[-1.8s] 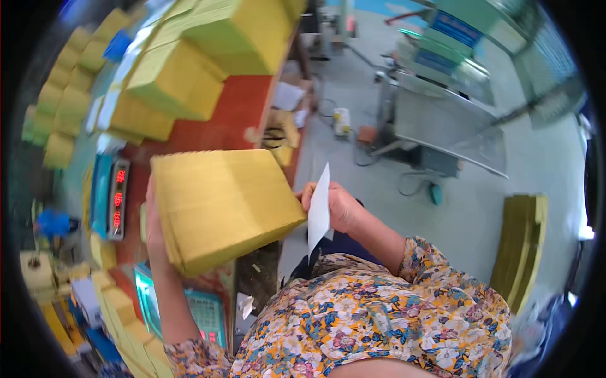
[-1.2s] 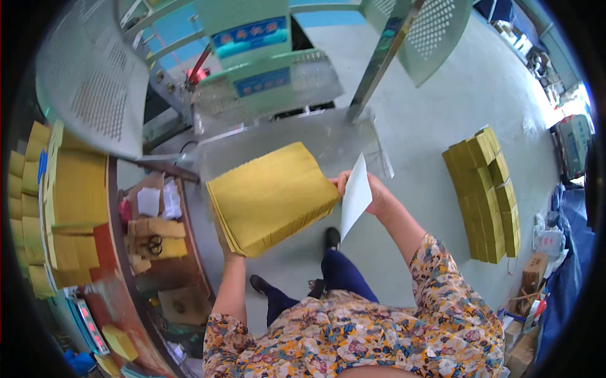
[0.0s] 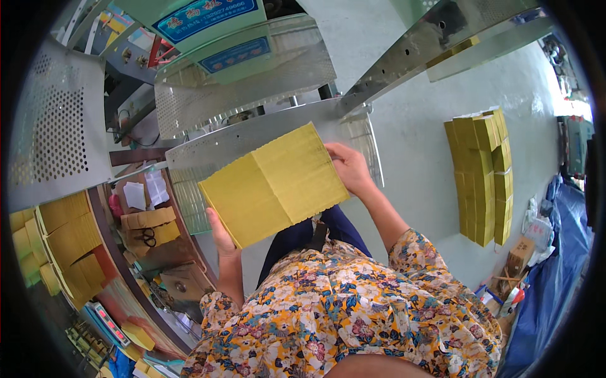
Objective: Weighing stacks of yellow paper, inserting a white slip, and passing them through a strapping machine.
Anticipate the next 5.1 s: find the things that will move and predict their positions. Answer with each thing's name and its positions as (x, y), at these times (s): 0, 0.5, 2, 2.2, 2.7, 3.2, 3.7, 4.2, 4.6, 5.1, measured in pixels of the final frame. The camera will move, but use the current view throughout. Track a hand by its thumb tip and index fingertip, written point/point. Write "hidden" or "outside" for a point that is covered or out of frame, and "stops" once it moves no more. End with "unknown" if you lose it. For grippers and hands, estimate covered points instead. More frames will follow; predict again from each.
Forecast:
yellow paper stack: (273, 185) (271, 185) (274, 133) (269, 133) (267, 150) (273, 122) (269, 111) (246, 112) (270, 103) (261, 117)
left hand: (207, 211)/(224, 190) (206, 209)/(220, 189) (223, 176)/(226, 157) (210, 173)/(218, 157) (200, 154)/(216, 149) (207, 141)/(225, 124) (214, 125)/(231, 114) (201, 136)/(213, 119) (220, 118)/(231, 104) (217, 131)/(230, 118)
right hand: (334, 158)/(324, 147) (331, 153)/(322, 151) (331, 116)/(324, 105) (334, 113)/(324, 105) (327, 123)/(319, 119) (326, 100)/(318, 84) (320, 91)/(314, 75) (281, 84)/(291, 71) (313, 77)/(301, 70) (301, 90)/(294, 92)

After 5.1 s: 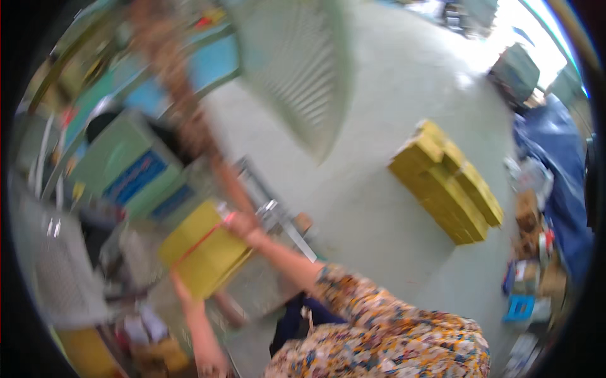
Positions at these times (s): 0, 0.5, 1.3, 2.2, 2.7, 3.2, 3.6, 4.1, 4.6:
yellow paper stack: (205, 249) (227, 284) (229, 279) (408, 261) (448, 200) (442, 178) stops
left hand: (174, 271)/(182, 257) (185, 318)/(198, 310) (180, 302)/(190, 296) (408, 232)/(410, 236) (457, 180)/(451, 177) (448, 162)/(441, 157) (441, 165)/(434, 161) (436, 165)/(431, 167) (436, 204)/(426, 205)
right hand: (225, 218)/(223, 219) (271, 250)/(266, 252) (257, 244)/(257, 242) (442, 254)/(436, 252) (469, 205)/(465, 203) (460, 181)/(455, 181) (459, 180)/(453, 182) (457, 180)/(451, 183) (452, 215)/(449, 219)

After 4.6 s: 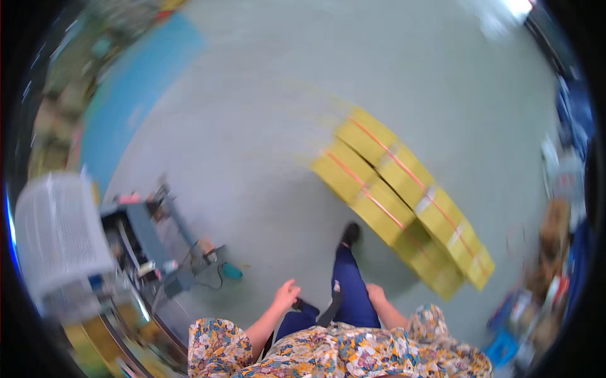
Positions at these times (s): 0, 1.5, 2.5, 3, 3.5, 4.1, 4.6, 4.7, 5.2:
left hand: (298, 287)/(294, 278) outside outside stops
right hand: (366, 284)/(363, 285) (172, 365)/(176, 364) outside stops

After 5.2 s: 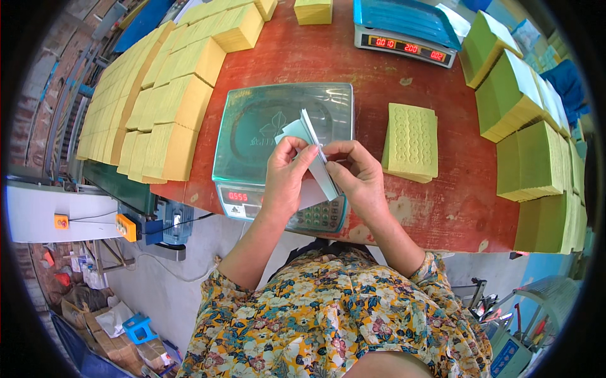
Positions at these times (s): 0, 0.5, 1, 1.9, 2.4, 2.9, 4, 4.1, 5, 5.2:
white paper slip: (319, 155) (320, 156) (317, 158) (319, 157) (319, 157) (327, 157) (461, 227) (466, 229) (492, 236) (491, 238)
white paper slip: (303, 163) (303, 162) (303, 164) (304, 164) (305, 163) (303, 165) (494, 249) (512, 254) (561, 167) (562, 168)
left hand: (313, 148)/(307, 149) (313, 149)/(311, 152) (310, 148)/(310, 153) (309, 148)/(310, 152) (310, 148)/(309, 151) (310, 150)/(313, 149) (429, 246)/(465, 236) (446, 246)/(482, 233) (540, 129)/(543, 108) (540, 131)/(542, 111)

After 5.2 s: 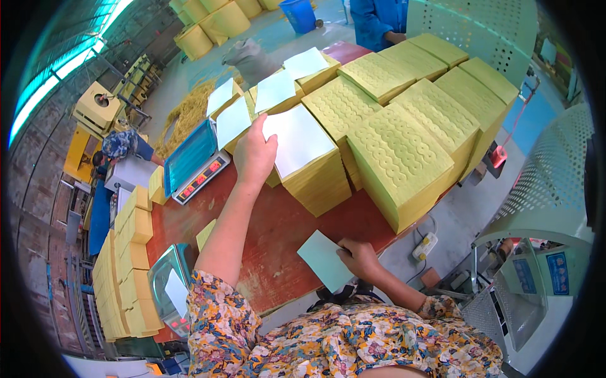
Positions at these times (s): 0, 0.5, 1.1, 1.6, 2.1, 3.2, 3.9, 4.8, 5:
yellow paper stack: (308, 161) (305, 162) (300, 267) (298, 251) (331, 269) (424, 323) (430, 334) (422, 328) (422, 329)
white paper slip: (327, 260) (351, 229) (361, 299) (331, 288) (354, 322) (445, 358) (459, 366) (470, 363) (462, 362)
white paper slip: (297, 139) (297, 139) (282, 266) (273, 260) hidden hidden hidden hidden hidden
left hand: (273, 138)/(264, 119) (291, 116)/(285, 107) (287, 249)/(293, 224) (268, 243)/(265, 219) (304, 247)/(314, 237) (418, 301)/(422, 299) (418, 300)/(422, 304) stops
right hand: (339, 252)/(340, 249) (353, 216)/(350, 210) (352, 282)/(351, 285) (331, 289)/(329, 281) (361, 324)/(365, 312) (448, 357)/(452, 349) (462, 368)/(464, 358) (467, 369)/(469, 367) (462, 366)/(464, 364)

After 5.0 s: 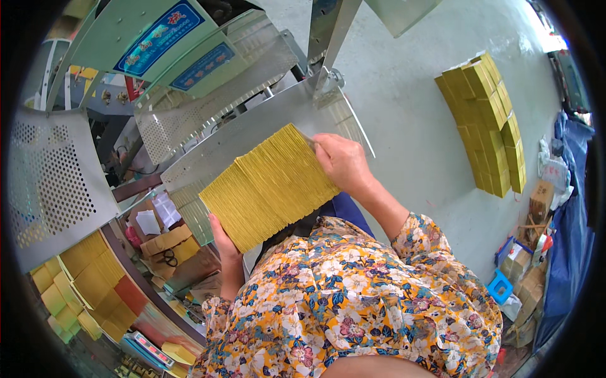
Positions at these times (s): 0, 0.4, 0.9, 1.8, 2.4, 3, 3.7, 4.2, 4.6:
yellow paper stack: (269, 186) (267, 188) (265, 176) (258, 129) (269, 121) (269, 117) (254, 156) (260, 157) (252, 137)
white paper slip: (311, 145) (304, 144) (293, 128) hidden hidden hidden hidden hidden hidden
left hand: (209, 215)/(225, 197) (209, 217)/(226, 199) (218, 210)/(224, 196) (229, 170)/(224, 153) (228, 168)/(223, 153) (225, 164)/(223, 150) (199, 184)/(218, 174) (209, 189)/(222, 174) (201, 169)/(216, 149)
right hand: (320, 143)/(319, 138) (312, 150)/(309, 145) (313, 143)/(297, 137) (254, 146)/(223, 87) (215, 127)/(202, 89) (342, 110)/(341, 93) (292, 125)/(302, 126) (308, 118)/(300, 115) (300, 101)/(288, 92)

